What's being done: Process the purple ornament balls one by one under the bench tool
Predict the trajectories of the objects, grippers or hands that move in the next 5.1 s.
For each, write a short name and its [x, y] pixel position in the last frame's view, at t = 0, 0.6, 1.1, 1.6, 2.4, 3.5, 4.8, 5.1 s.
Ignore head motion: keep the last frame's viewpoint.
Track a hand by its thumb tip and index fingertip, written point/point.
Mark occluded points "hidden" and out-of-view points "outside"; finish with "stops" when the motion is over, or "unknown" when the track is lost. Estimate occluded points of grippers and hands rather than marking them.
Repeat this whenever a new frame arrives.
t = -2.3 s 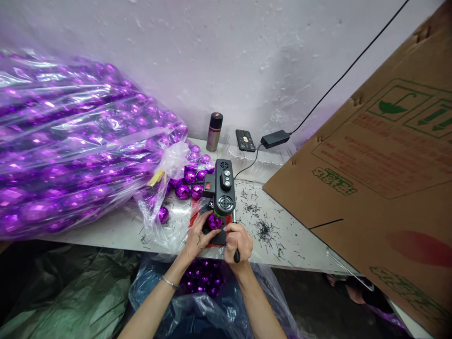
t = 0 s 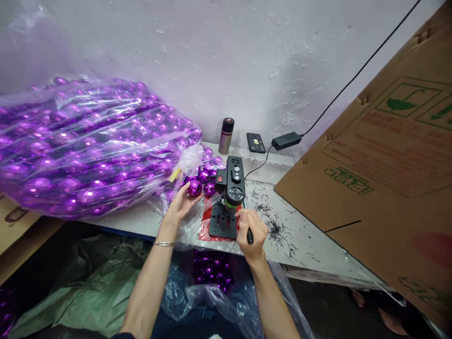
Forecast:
purple ornament ball: [194, 188] [235, 256] outside hidden hidden hidden hidden hidden
purple ornament ball: hidden hidden hidden hidden [196, 186] [223, 216] stops
black drill press lever: [249, 234] [253, 223] [253, 223] [253, 223] [253, 223] [253, 223] [239, 241] [258, 233]
left hand: [191, 184]/[194, 185] [225, 250]/[230, 244] [218, 312]/[195, 311] [211, 242]/[207, 241] [202, 190]/[198, 180] [230, 222]/[223, 207] [231, 224]/[224, 209] [229, 227]/[223, 210]
right hand: [244, 217]/[234, 223] [224, 259]/[232, 239] outside outside [255, 264]/[251, 255] [255, 257]/[256, 244] [238, 233]/[233, 238] [249, 217]/[241, 229]

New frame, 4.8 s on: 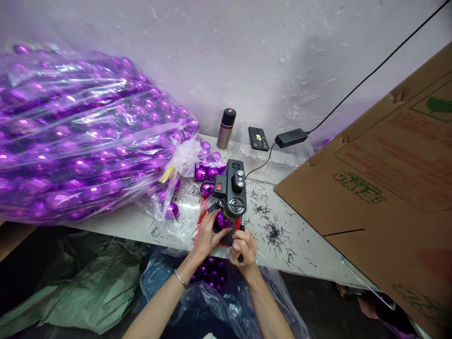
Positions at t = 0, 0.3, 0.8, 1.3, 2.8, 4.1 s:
purple ornament ball: [207, 189] [207, 189] [207, 189] [195, 190] [221, 216] [223, 220]
black drill press lever: [240, 254] [264, 252] [253, 257] [253, 257] [260, 253] [248, 259]
left hand: [229, 227]/[222, 211] [227, 230]/[221, 212] [202, 215]/[200, 200] [201, 189]/[196, 183] [225, 222]/[217, 207] [228, 227]/[223, 209]
right hand: [239, 245]/[232, 248] [253, 231]/[244, 244] [249, 235]/[241, 250] [248, 235]/[240, 249] [251, 230]/[241, 242] [245, 243]/[234, 246]

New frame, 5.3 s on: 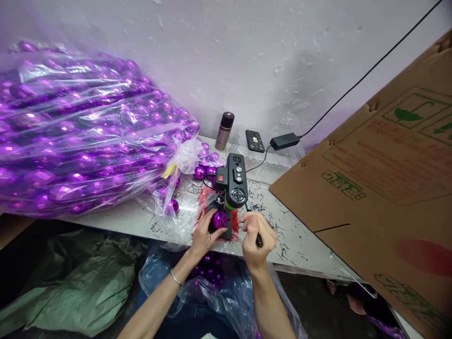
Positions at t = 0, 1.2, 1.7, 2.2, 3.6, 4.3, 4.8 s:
purple ornament ball: [200, 172] [200, 172] [206, 191] [212, 212] [222, 217] [221, 216] [219, 256]
black drill press lever: [258, 239] [249, 244] [249, 243] [257, 236] [244, 248] [239, 247] [254, 242]
left hand: [224, 230]/[216, 212] [198, 189]/[200, 185] unknown
right hand: [251, 221]/[241, 233] [245, 226]/[236, 237] [245, 225]/[236, 235] [250, 216]/[242, 231] [241, 234]/[231, 237] [239, 234]/[230, 239] [249, 221]/[239, 234]

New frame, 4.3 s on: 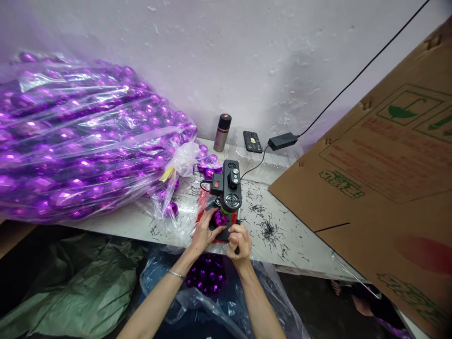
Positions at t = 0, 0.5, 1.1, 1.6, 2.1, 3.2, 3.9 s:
purple ornament ball: [220, 218] [219, 256] hidden hidden hidden hidden hidden
purple ornament ball: [209, 173] [209, 173] [203, 171] [192, 178] [211, 216] [221, 217] [220, 218]
black drill press lever: [237, 248] [251, 242] [249, 245] [250, 240] [254, 238] [242, 248] [241, 249]
left hand: [223, 224]/[218, 209] [223, 267]/[217, 240] [207, 175]/[205, 172] [191, 172]/[192, 172] [213, 215]/[206, 206] [225, 224]/[218, 208] [224, 223]/[218, 207]
right hand: [237, 235]/[228, 240] [246, 222]/[236, 235] [244, 225]/[236, 238] [245, 222]/[236, 234] [247, 217]/[238, 232] [239, 233]/[230, 239] [239, 234]/[229, 239]

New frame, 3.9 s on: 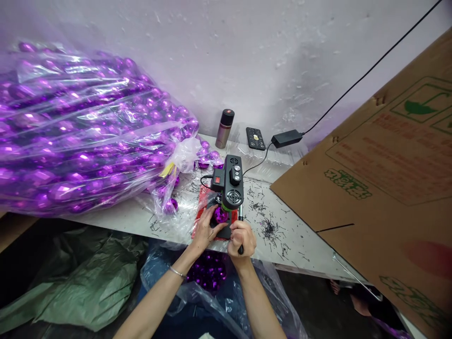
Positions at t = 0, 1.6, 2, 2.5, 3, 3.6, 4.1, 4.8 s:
purple ornament ball: hidden hidden [199, 202] [210, 210] [219, 213] stops
black drill press lever: [241, 248] [250, 245] [255, 239] [256, 238] [253, 242] [254, 244] [242, 249] [242, 249]
right hand: [239, 233]/[229, 237] [246, 225]/[237, 239] [249, 218]/[240, 234] [249, 217]/[239, 232] [247, 220]/[237, 233] [247, 223]/[236, 233] [240, 233]/[230, 238] [240, 235]/[230, 239]

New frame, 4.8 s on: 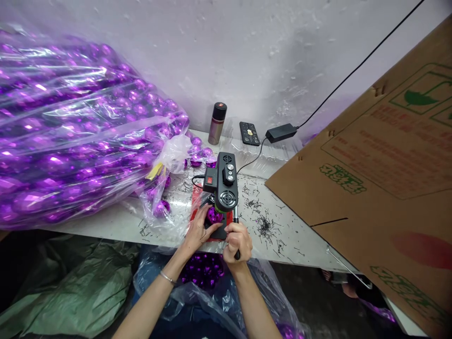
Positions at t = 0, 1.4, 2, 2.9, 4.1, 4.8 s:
black drill press lever: [237, 252] [245, 248] [243, 248] [251, 243] [238, 251] [237, 251]
left hand: [218, 223]/[212, 205] [205, 241]/[213, 230] [164, 183]/[167, 173] [215, 217]/[208, 203] [220, 224]/[216, 206] [221, 225]/[216, 206]
right hand: [235, 238]/[225, 242] [239, 227]/[230, 240] [238, 228]/[229, 241] [242, 221]/[234, 237] [234, 236]/[225, 241] [234, 236]/[225, 243]

